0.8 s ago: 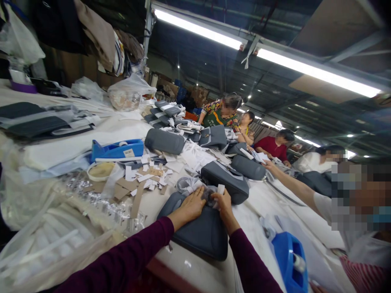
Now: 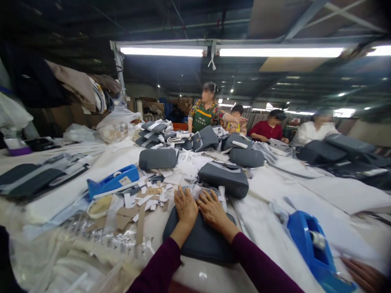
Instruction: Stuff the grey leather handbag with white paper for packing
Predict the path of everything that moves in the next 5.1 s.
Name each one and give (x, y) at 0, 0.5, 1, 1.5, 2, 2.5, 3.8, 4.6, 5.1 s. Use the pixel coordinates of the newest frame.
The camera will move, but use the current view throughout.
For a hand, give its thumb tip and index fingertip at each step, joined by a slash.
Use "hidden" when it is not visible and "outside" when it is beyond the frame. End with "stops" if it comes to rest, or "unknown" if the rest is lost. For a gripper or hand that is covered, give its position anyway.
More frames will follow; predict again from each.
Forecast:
flat grey handbag with wrapped handles: (200, 234) (203, 229) (198, 230) (203, 229) (206, 223) (205, 230) (209, 235) (200, 228) (182, 214)
grey handbag with light flap: (224, 178) (224, 178) (224, 178) (224, 178) (222, 175) (235, 167) stops
left hand: (190, 199)/(187, 190) (194, 196)/(191, 195) (193, 190)/(192, 186) (196, 188)/(200, 180) (204, 193)/(212, 188) (204, 193)/(212, 188) (207, 179)/(211, 178) (208, 178)/(213, 177) (208, 176)/(213, 176)
right hand: (199, 208)/(195, 200) (199, 207)/(198, 199) (199, 206)/(200, 202) (198, 206)/(197, 199) (228, 180)/(219, 170) (247, 166)/(243, 162) (198, 215)/(193, 209) (173, 188)/(167, 190) (162, 190)/(160, 190)

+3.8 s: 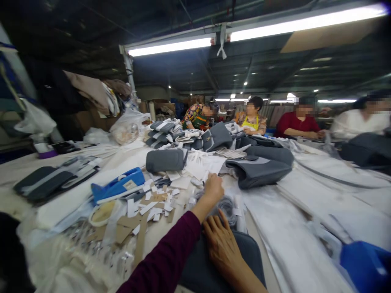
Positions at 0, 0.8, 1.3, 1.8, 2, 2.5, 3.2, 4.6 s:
flat grey handbag with wrapped handles: (220, 262) (209, 246) (188, 226) (203, 231) (216, 236) (220, 248) (226, 248) (225, 231)
small brown hang tag: hidden hidden (157, 194) (174, 161) (200, 157) (228, 186) (222, 182) (214, 173)
left hand: (217, 186)/(222, 184) (219, 184)/(225, 182) (219, 182)/(225, 181) (219, 176)/(222, 174) (216, 175)/(219, 172) (230, 172)/(231, 171) (224, 168)/(225, 167) (212, 165)/(210, 163)
right hand: (206, 233)/(200, 225) (177, 196)/(169, 199) (165, 197)/(163, 196) (183, 153)/(183, 154) (210, 142)/(208, 142) (233, 165)/(229, 165) (218, 190)/(222, 178) (218, 171)/(214, 170)

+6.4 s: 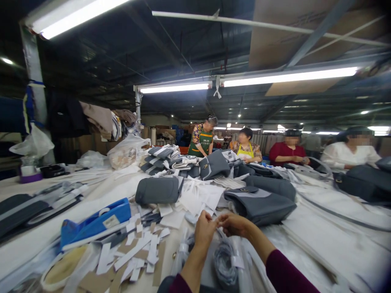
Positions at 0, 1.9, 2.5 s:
flat grey handbag with wrapped handles: (205, 288) outside outside
left hand: (217, 222)/(211, 221) (207, 218)/(208, 214) (218, 214)/(217, 220)

